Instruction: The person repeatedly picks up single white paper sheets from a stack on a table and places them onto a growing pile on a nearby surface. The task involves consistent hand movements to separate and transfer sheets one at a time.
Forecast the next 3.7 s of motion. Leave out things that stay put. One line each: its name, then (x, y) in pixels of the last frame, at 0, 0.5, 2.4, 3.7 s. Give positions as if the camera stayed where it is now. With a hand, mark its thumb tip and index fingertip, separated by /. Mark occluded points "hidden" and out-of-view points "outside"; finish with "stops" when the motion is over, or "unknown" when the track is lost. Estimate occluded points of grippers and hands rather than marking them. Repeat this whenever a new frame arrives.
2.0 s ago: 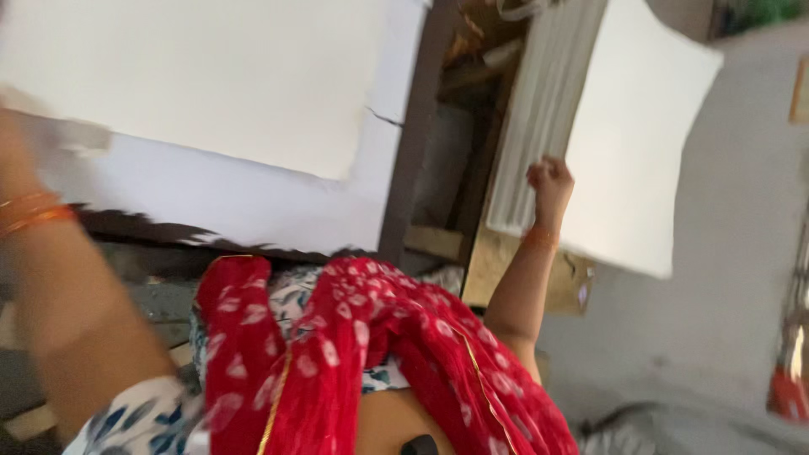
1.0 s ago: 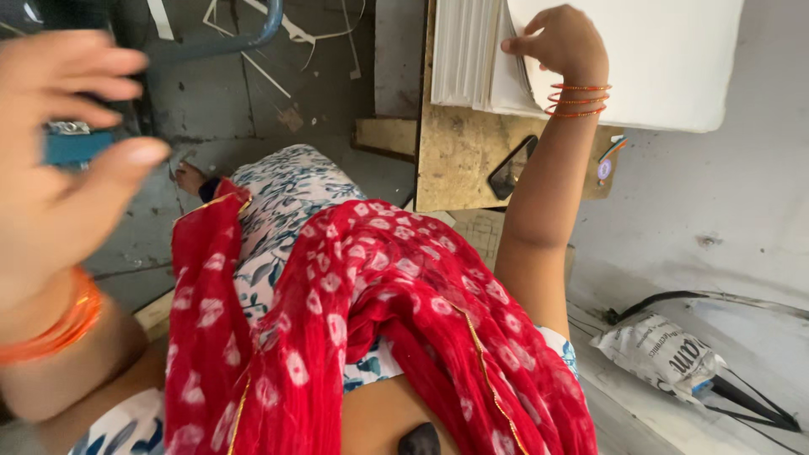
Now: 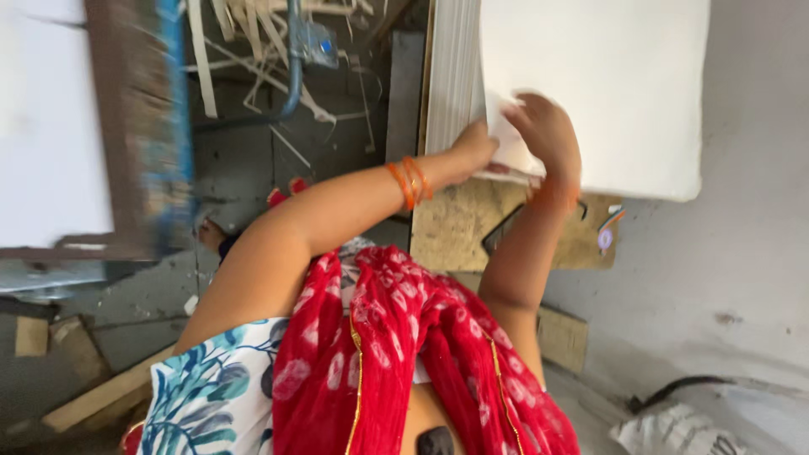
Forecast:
white paper sheet: (594, 82) (461, 48) hidden outside
white paper sheet: hidden (668, 92) (648, 123) (560, 63)
left hand: (500, 142)/(512, 129) (256, 64)/(278, 56) (280, 79)/(274, 29) (381, 114)/(391, 101)
right hand: (507, 112)/(520, 100) (502, 203)/(514, 189) (544, 121)/(561, 116) (584, 227)/(596, 215)

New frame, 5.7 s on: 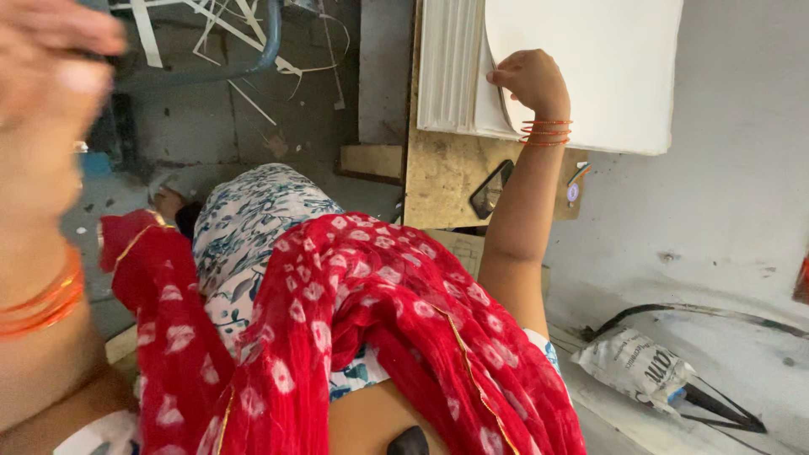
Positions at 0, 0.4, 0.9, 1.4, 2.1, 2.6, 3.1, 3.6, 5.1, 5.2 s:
white paper sheet: (588, 66) (586, 58) (599, 84) (349, 72) outside outside stops
white paper sheet: hidden hidden hidden (594, 38) (594, 38) (594, 38) (585, 94) (575, 76) outside outside
left hand: (117, 106)/(93, 64) (416, 135)/(423, 113) (494, 92)/(498, 78) (157, 35)/(182, 36) outside unknown
right hand: (493, 77)/(501, 78) (468, 66)/(483, 65) (485, 63)/(498, 50) (487, 166)/(496, 147) (252, 25)/outside (502, 66)/(527, 63) (497, 87)/(511, 86) (470, 63)/(483, 63) outside outside

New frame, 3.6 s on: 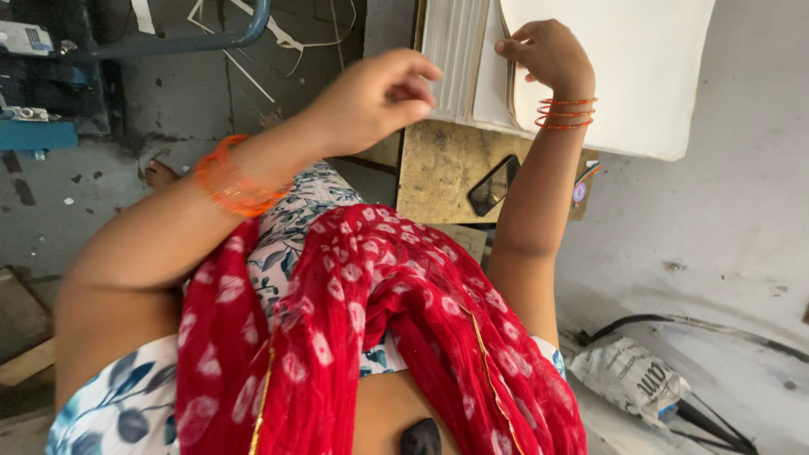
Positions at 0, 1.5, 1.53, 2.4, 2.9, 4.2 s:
white paper sheet: (613, 70) outside outside outside hidden hidden
white paper sheet: hidden (636, 31) (636, 31) (626, 45) (638, 64) outside
left hand: (421, 109)/(432, 79) outside outside unknown
right hand: (499, 46)/(512, 49) outside outside (528, 67)/(551, 76) (538, 30)/(546, 39) (594, 175)/(604, 170)

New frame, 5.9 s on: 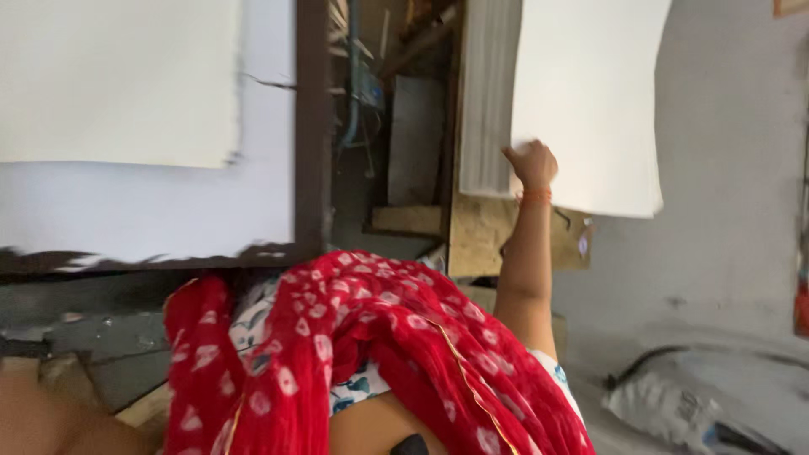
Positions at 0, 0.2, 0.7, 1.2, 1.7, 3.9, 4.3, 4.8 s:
white paper sheet: (588, 101) (574, 120) (565, 130) (564, 101) (475, 94) hidden hidden hidden
white paper sheet: hidden hidden hidden hidden (622, 88) (594, 141) (594, 129) (589, 91)
right hand: (503, 150)/(526, 153) (499, 134)/(511, 130) (482, 132)/(490, 137) (457, 123)/(476, 117) (538, 221)/(540, 212) (511, 142)/(518, 141) (493, 125)/(502, 123) (481, 115)/(497, 102)

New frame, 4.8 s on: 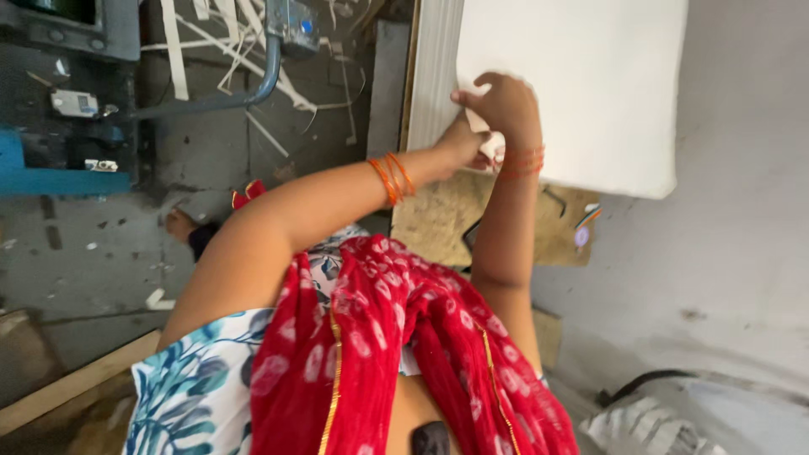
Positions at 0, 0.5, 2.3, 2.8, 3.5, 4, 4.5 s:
white paper sheet: (575, 88) (460, 58) hidden hidden hidden outside hidden
white paper sheet: hidden (648, 76) (597, 58) (581, 122) (569, 92) (559, 56) (430, 37)
left hand: (485, 136)/(489, 112) (299, 107)/(302, 83) unknown
right hand: (459, 99)/(480, 88) (535, 229)/(536, 217) (499, 130)/(525, 130) (494, 115)/(503, 124) (455, 92)/(476, 98) (563, 125)/(566, 120) (510, 194)/(529, 177)

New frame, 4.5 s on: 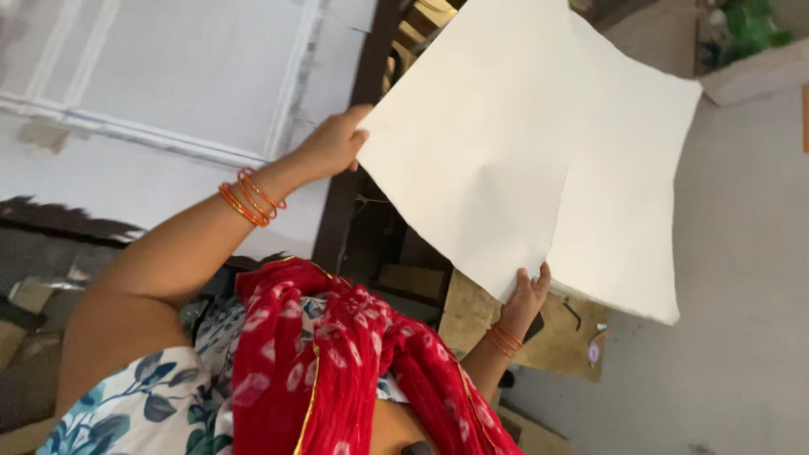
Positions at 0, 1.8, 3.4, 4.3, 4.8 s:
white paper sheet: (622, 183) (581, 229) (463, 163) (234, 28) hidden
white paper sheet: hidden hidden (625, 207) (625, 207) (607, 220)
right hand: (523, 271)/(540, 259) (508, 222)/(520, 221) (508, 291)/(514, 281) (380, 146)/(378, 133) (524, 243)/(544, 249)

